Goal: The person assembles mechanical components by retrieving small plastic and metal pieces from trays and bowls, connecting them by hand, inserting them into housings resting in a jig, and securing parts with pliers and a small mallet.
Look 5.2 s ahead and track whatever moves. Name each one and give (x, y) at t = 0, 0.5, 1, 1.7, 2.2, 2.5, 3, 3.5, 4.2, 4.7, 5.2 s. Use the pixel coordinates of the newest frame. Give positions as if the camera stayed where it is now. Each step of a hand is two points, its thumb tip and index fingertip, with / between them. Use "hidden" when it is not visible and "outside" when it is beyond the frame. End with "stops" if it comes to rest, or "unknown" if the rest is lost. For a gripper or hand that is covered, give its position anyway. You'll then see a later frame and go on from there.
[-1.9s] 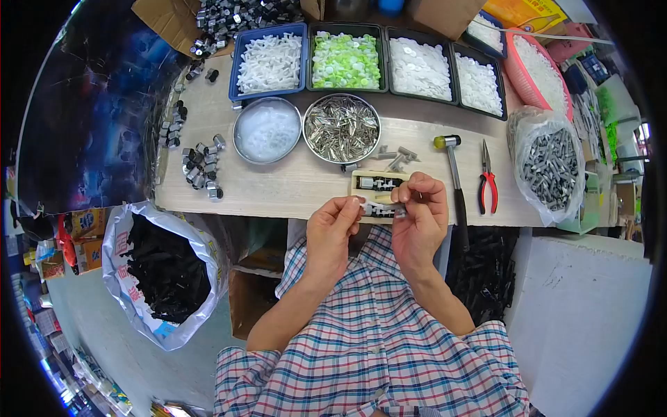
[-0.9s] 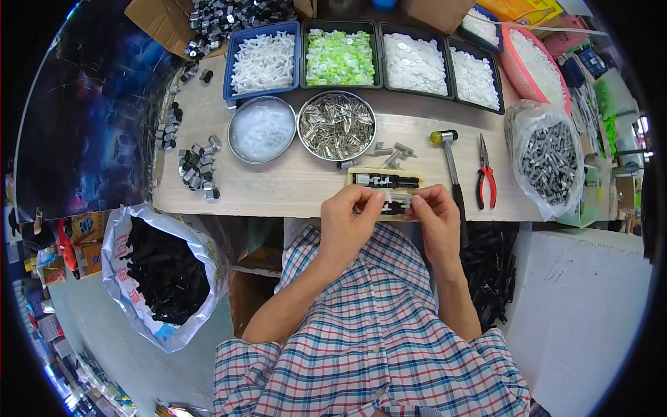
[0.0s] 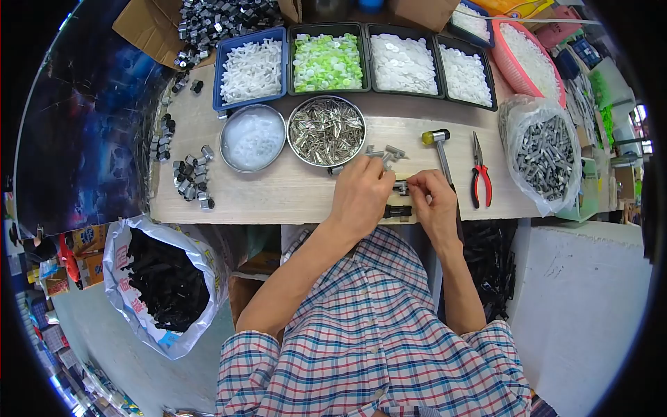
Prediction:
white plastic stem: hidden hidden hidden hidden hidden (255, 84) (232, 89) (253, 145) (333, 193) (364, 223) (386, 212)
small grey igniter piece: hidden hidden hidden hidden (386, 145) (385, 145) (388, 143) (396, 142) (358, 195) (380, 222) (401, 212)
left hand: (382, 188)/(383, 184) (382, 188)/(383, 187) (284, 117)/(282, 103) (270, 90)/(263, 83) (248, 90)/(256, 85) (250, 94)/(253, 90) (230, 90)/(232, 86) (249, 152)/(253, 142) (323, 192)/(319, 180) (353, 214)/(358, 216) (379, 216)/(380, 209)
right hand: (410, 187)/(414, 181) (403, 192)/(406, 181) (405, 150)/(398, 142) (402, 157)/(405, 150) (397, 153)/(402, 146) (396, 152)/(402, 147) (394, 152)/(402, 146) (404, 150)/(410, 147) (371, 200)/(369, 190) (394, 220)/(394, 216) (412, 215)/(413, 213)

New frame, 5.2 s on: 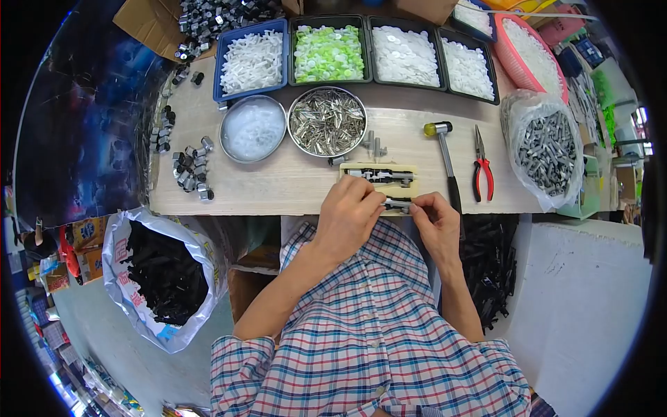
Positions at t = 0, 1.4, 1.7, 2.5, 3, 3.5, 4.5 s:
small grey igniter piece: (402, 203) (407, 198) (428, 199) hidden hidden hidden hidden
left hand: (380, 207)/(381, 199) (395, 213)/(392, 201) (426, 185)/(420, 182) (504, 133)/(501, 135) (505, 112)/(498, 114) (508, 101)/(499, 106) (512, 87)/(507, 83)
right hand: (413, 207)/(414, 204) (404, 210)/(409, 197) (476, 216)/(480, 208) (532, 203)/(534, 203) (533, 203)/(538, 206) (515, 170)/(524, 162) (443, 275)/(454, 258)

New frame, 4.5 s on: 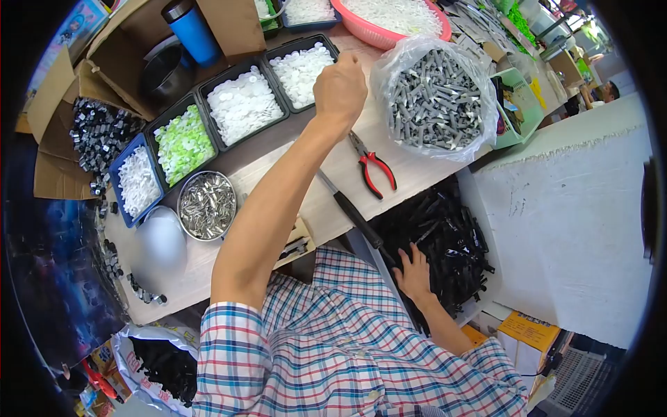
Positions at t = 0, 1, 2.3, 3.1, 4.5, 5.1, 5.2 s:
small yellow-faced mallet: (337, 193) (337, 193) (337, 193) (337, 193) (347, 242) (333, 248) (341, 256)
black plastic housing cover: hidden (285, 247) (269, 228) stops
black plastic housing cover: hidden (297, 309) (238, 294) (251, 268) stops
left hand: (354, 65)/(349, 64) (314, 315)/(314, 277) (237, 283)/(234, 279) (255, 276)/(241, 260) (277, 260)/(265, 232) stops
right hand: (398, 270)/(402, 250) (295, 276)/(289, 255) (278, 285)/(267, 270) (289, 261)/(277, 246) (351, 262)/(347, 236) (338, 267)/(329, 244) (344, 275)/(336, 252)

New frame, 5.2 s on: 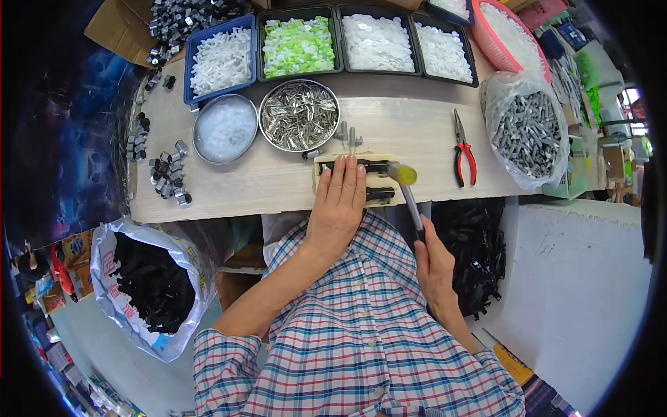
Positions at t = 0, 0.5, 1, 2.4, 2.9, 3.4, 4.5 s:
small yellow-faced mallet: (418, 223) (406, 238) (386, 224) (416, 211) (436, 168) (429, 162) (429, 162)
red-handled pliers: (463, 149) (463, 149) (463, 149) (463, 149) (463, 149) (462, 155) (408, 213)
left hand: (353, 202)/(359, 167) (353, 201)/(360, 167) (321, 223)/(312, 192) (289, 215)/(297, 202) (283, 215)/(292, 202) (293, 214)/(302, 202) (372, 187)/(373, 170)
right hand: (416, 242)/(423, 216) (408, 257)/(413, 231) (390, 243)/(394, 224) (416, 224)/(420, 202) (435, 196)/(442, 173) (458, 160)/(470, 144) (412, 241)/(407, 217)

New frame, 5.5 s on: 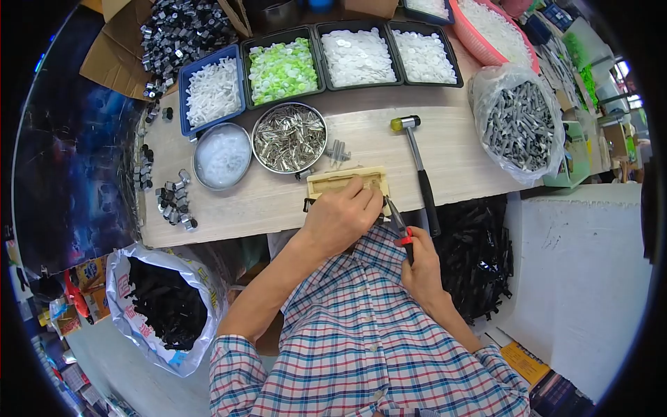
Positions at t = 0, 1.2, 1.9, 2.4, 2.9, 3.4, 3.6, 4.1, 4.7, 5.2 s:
red-handled pliers: (404, 234) (444, 137) (451, 147) stops
black plastic housing shell: hidden hidden hidden hidden (225, 199) (316, 107) (318, 102) (235, 170) (317, 219) (325, 215)
black plastic housing shell: hidden hidden hidden hidden (285, 180) (368, 104) (371, 107) (381, 174) (321, 191) (300, 200)
black plastic housing shell: hidden hidden hidden hidden hidden (355, 117) (355, 114) (342, 115) stops
left hand: (367, 209)/(372, 194) (263, 310)/(257, 308) (183, 262)/(171, 250) (153, 294)/(141, 295) (271, 191)/(269, 172) (343, 98)/(349, 108) (350, 102)/(342, 111) (259, 160)/(241, 137) (362, 235)/(370, 217) (365, 236)/(373, 218)
right hand: (412, 259)/(402, 240) (420, 167)/(427, 149) (346, 183)/(342, 165) (345, 185)/(340, 172) (353, 200)/(355, 172) (379, 98)/(377, 100) (386, 97)/(386, 98) (404, 184)/(412, 169) (356, 193)/(356, 186) (342, 192)/(331, 184)

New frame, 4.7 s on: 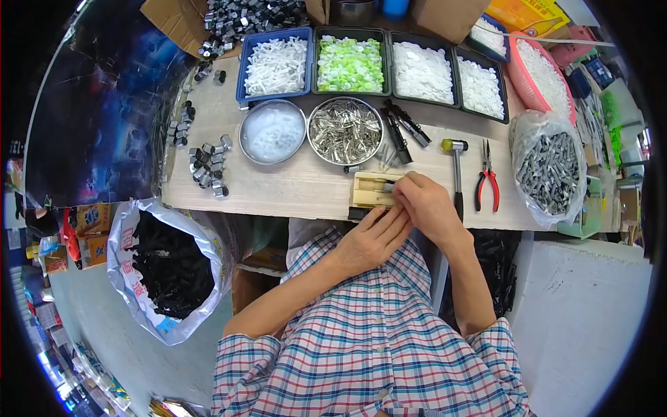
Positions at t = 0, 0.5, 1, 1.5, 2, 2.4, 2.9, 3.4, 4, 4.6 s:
black plastic housing shell: (390, 187) (372, 189) stops
small silver metal cap: hidden hidden hidden hidden (296, 198) (378, 187) (369, 184) (366, 184) (363, 184) (368, 184)
small silver metal cap: hidden hidden hidden hidden hidden (323, 198) (368, 210) stops
left hand: (395, 240)/(406, 224) (396, 241)/(408, 226) (236, 196)/(222, 179) (290, 213)/(284, 186) (285, 210)/(287, 189) (320, 208)/(320, 196) (359, 229)/(366, 211) (356, 236)/(363, 211) (339, 176)/(344, 163) (357, 143)/(355, 137)
right hand: (401, 198)/(402, 192) (390, 194)/(381, 184) (385, 240)/(376, 230) (302, 209)/(293, 191) (308, 213)/(299, 196) (379, 189)/(385, 187) (376, 173)/(384, 170) (370, 192)/(371, 181) (371, 191)/(371, 185) (389, 99)/(386, 90)

